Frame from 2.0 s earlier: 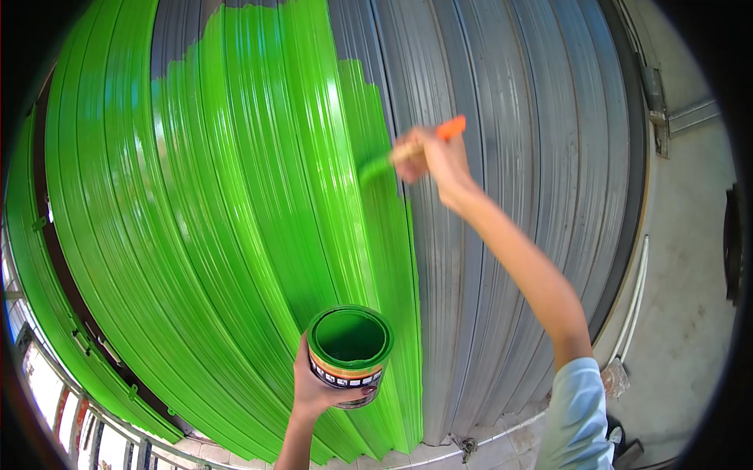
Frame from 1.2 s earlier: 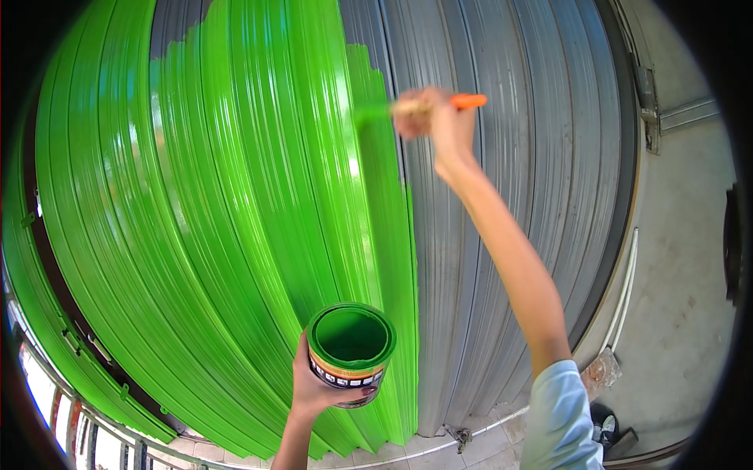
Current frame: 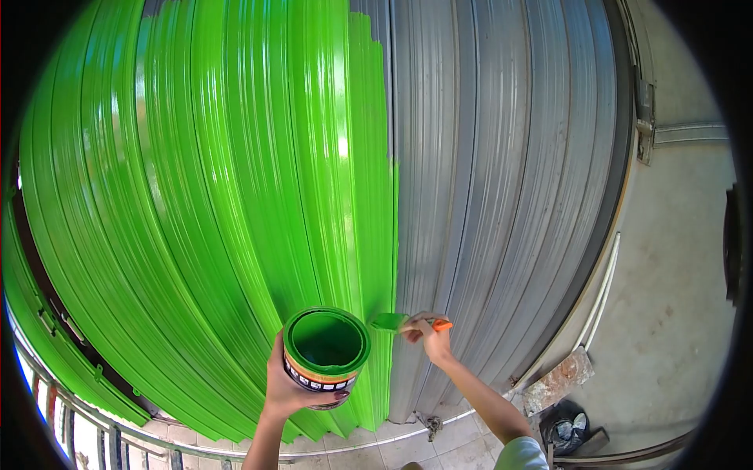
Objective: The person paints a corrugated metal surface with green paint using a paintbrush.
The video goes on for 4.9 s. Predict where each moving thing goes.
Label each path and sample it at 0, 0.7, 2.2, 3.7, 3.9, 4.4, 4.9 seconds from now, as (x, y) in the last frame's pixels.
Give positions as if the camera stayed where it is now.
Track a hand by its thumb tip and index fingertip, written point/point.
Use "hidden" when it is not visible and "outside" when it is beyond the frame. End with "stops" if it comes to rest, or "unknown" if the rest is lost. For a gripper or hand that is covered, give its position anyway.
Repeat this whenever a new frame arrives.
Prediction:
open can of green paint: (324, 356) (348, 383) (343, 347) hidden (362, 355) (355, 360) (346, 365)
paintbrush with orange-tipped handle: (411, 323) (385, 376) (398, 351) (408, 238) (401, 97) (397, 250) (422, 75)
left hand: (343, 396)/(307, 327) (351, 411)/(330, 343) (362, 390)/(311, 316) unknown
right hand: (415, 317)/(407, 319) (353, 373)/(375, 386) (411, 353)/(398, 347) (410, 246)/(412, 246) (389, 95)/(395, 98) (392, 274)/(395, 257) (418, 72)/(411, 66)

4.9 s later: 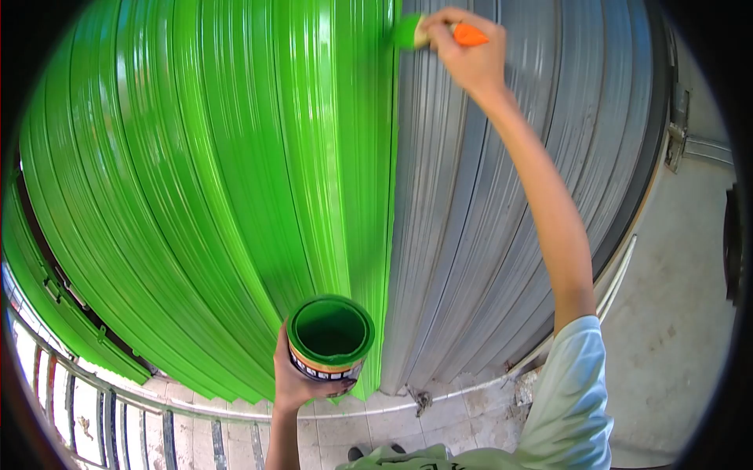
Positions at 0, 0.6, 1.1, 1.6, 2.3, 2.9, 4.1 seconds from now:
open can of green paint: (329, 343) (317, 361) (316, 360) (305, 361) (315, 335) (323, 345) (311, 352)
paintbrush with orange-tipped handle: (435, 33) (392, 324) outside (421, 15) hidden (413, 112) (433, 16)
left hand: (349, 382)/(308, 318) (337, 400)/(299, 344) (340, 397)/(297, 335) (337, 386)/(286, 325) (333, 364)/(283, 302) (339, 370)/(290, 309) (328, 379)/(279, 315)
right hand: (430, 29)/(423, 22) (396, 334)/(388, 324) outside (411, 12)/(419, 24) unknown

